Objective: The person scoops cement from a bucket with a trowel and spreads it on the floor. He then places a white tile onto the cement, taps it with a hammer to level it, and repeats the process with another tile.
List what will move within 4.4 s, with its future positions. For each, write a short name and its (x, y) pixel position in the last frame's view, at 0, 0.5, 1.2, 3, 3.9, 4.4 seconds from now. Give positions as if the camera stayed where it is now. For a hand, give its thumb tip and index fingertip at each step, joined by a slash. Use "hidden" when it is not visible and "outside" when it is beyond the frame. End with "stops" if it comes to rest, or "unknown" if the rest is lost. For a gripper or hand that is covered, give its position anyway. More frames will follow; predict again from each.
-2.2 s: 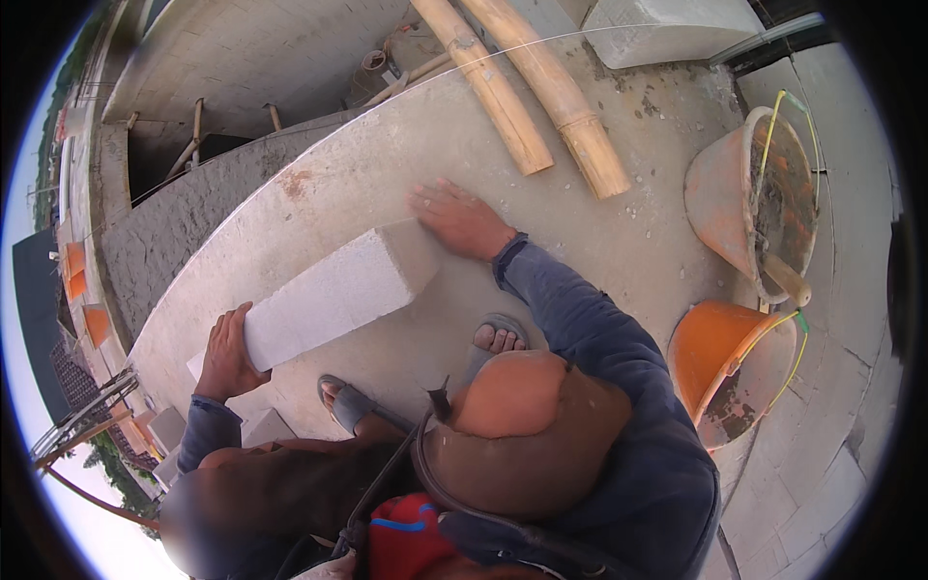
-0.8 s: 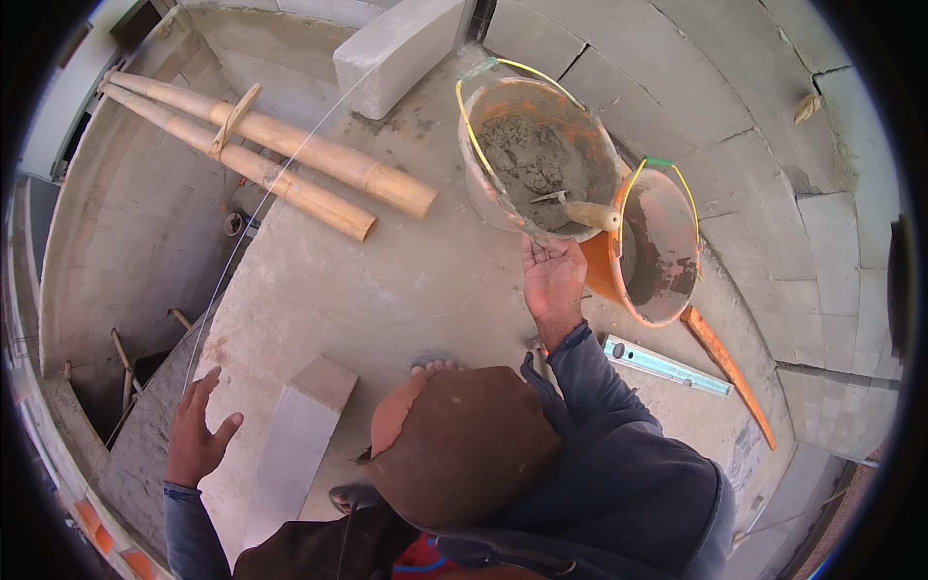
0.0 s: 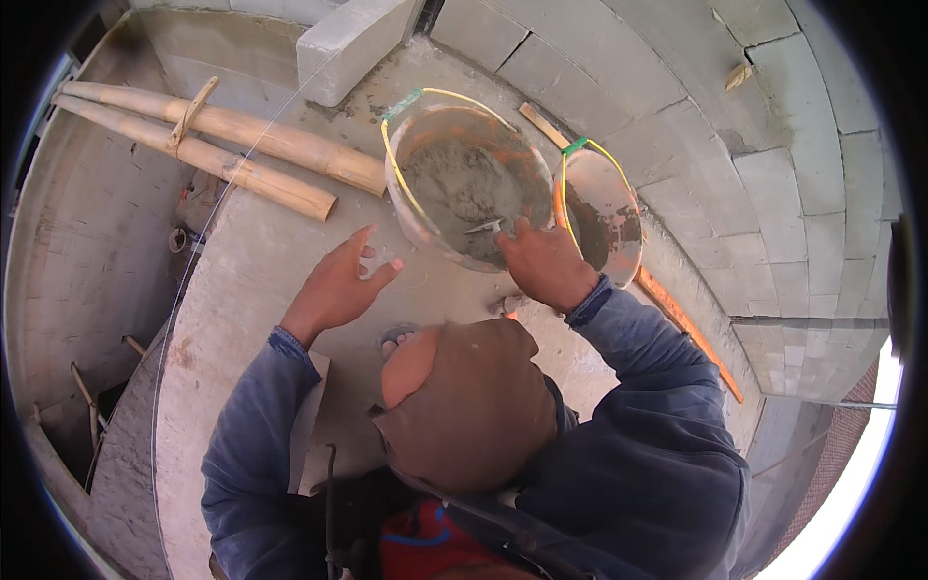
wooden-handled trowel: (493, 226) (497, 147) (478, 227) (488, 231) (452, 237) (261, 210)
left hand: (394, 265)/(367, 229) (268, 394)/(262, 350) (267, 401)/(251, 353) (263, 410)/(249, 371) (278, 497)/(233, 450) (298, 505)/(243, 465)
right hand: (514, 255)/(517, 237) (520, 176)/(535, 174) (517, 245)/(518, 231) (523, 253)/(531, 245) (499, 227)/(495, 236) (276, 215)/(270, 197)

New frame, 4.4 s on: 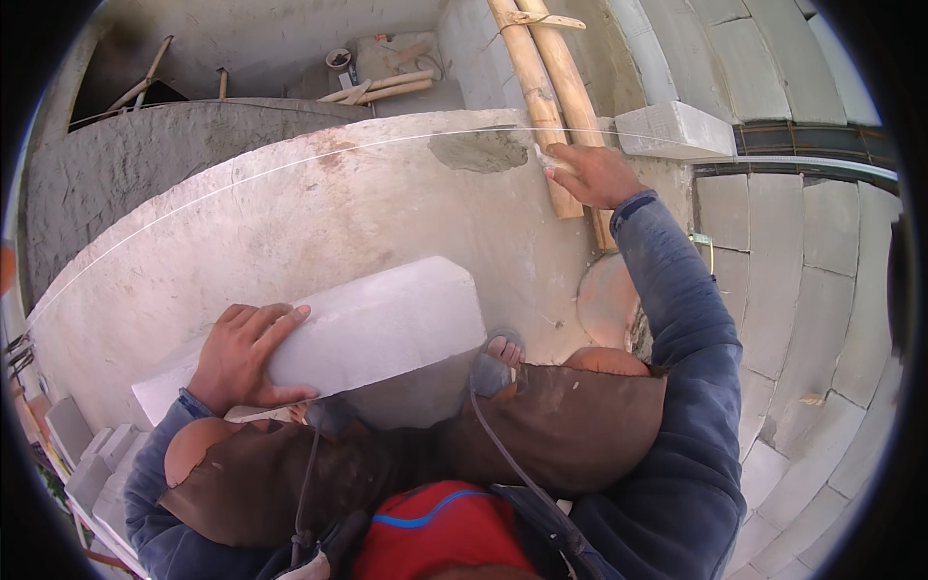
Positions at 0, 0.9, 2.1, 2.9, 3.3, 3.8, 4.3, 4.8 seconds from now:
wooden-handled trowel: (536, 152) (506, 170) (701, 337) (636, 346) (648, 346) (639, 353) (652, 361) (591, 274)
left hand: (311, 393)/(302, 309) (309, 391)/(304, 312) (285, 366)/(271, 297) (283, 348)/(265, 280) (290, 345)/(271, 279) (278, 346)/(260, 277) (277, 347)/(261, 280) (301, 351)/(285, 289)
right hand: (552, 174)/(553, 155) (528, 208)/(536, 204) (704, 385)/(703, 373) (653, 368)/(650, 368) (664, 374)/(666, 373) (655, 368)/(647, 369) (675, 384)/(663, 383) (638, 290)/(627, 305)

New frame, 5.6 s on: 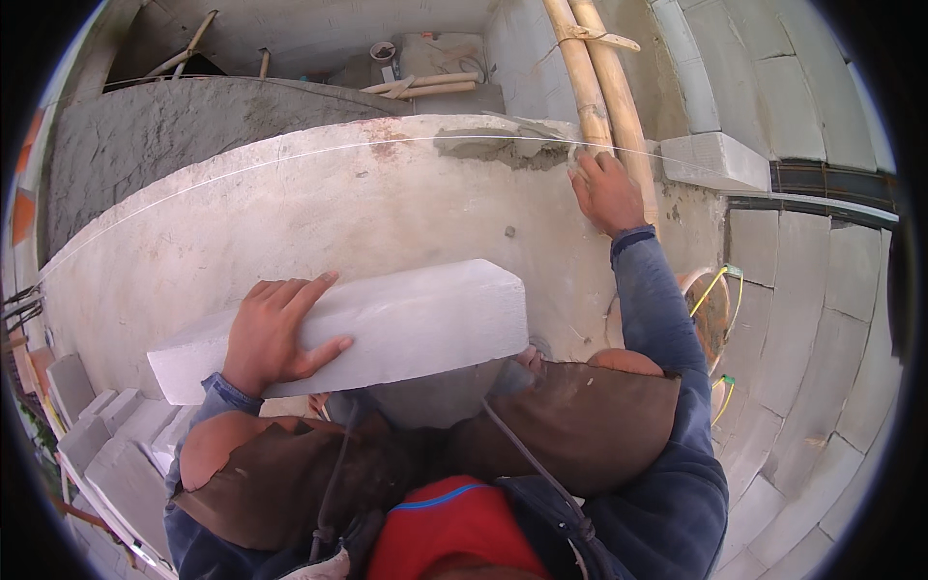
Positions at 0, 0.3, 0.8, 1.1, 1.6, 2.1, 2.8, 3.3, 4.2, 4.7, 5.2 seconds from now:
wooden-handled trowel: (566, 145) (512, 169) (547, 169) (563, 161) (569, 190) (600, 242) (663, 353) (653, 354) (651, 367) (684, 394) (553, 231)
left hand: (343, 341)/(331, 274) (338, 340)/(328, 277) (341, 338)/(330, 273) (338, 334)/(328, 272) (337, 336)/(328, 274) (328, 332)/(318, 268) (314, 319)/(301, 256) (312, 317)/(300, 257) (320, 320)/(305, 255) (316, 327)/(300, 264) (344, 330)/(332, 268)
right hand: (573, 179)/(576, 159) (539, 202)/(547, 202) (565, 194)/(570, 202) (575, 182)/(583, 189) (583, 202)/(567, 217) (629, 294)/(630, 285) (664, 392)/(675, 374) (666, 384)/(657, 384) (659, 390)/(656, 393) (705, 420)/(691, 419) (600, 254)/(596, 263)

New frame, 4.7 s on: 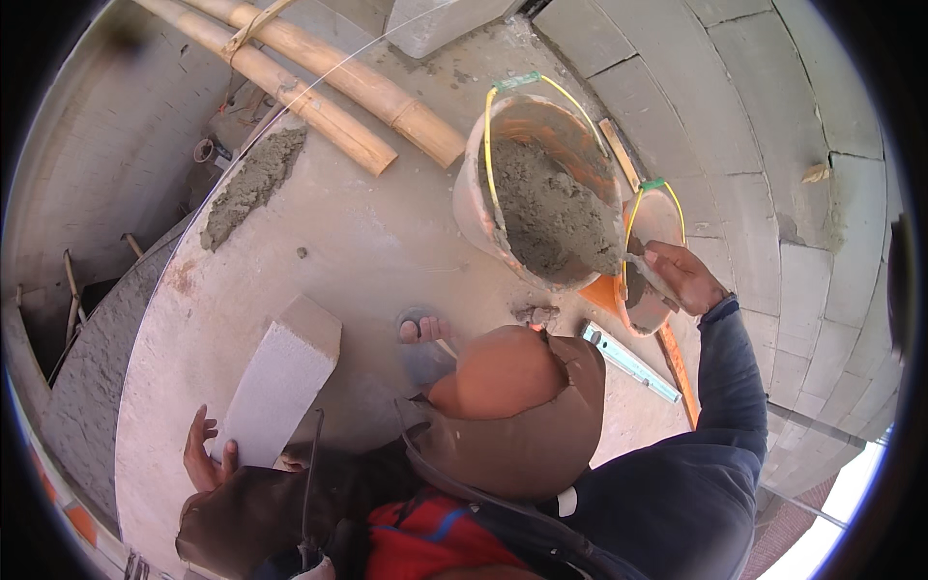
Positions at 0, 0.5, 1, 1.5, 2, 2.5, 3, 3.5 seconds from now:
wooden-handled trowel: (602, 246) (305, 233) (219, 226) (523, 150) (564, 236) (561, 247) (593, 235) (376, 219)
left hand: (234, 440)/(200, 406) (243, 432)/(206, 398) (243, 435)/(204, 402) (234, 442)/(204, 404) (222, 436)/(197, 401) (227, 431)/(198, 396) (228, 438)/(197, 403) (237, 458)/(197, 434)
right hand: (647, 258)/(634, 264) (345, 218)/(365, 219) (244, 227)/(232, 211) (569, 223)/(568, 191) (599, 264)/(600, 254) (587, 269)/(592, 265) (643, 244)/(633, 250) (418, 207)/(431, 216)

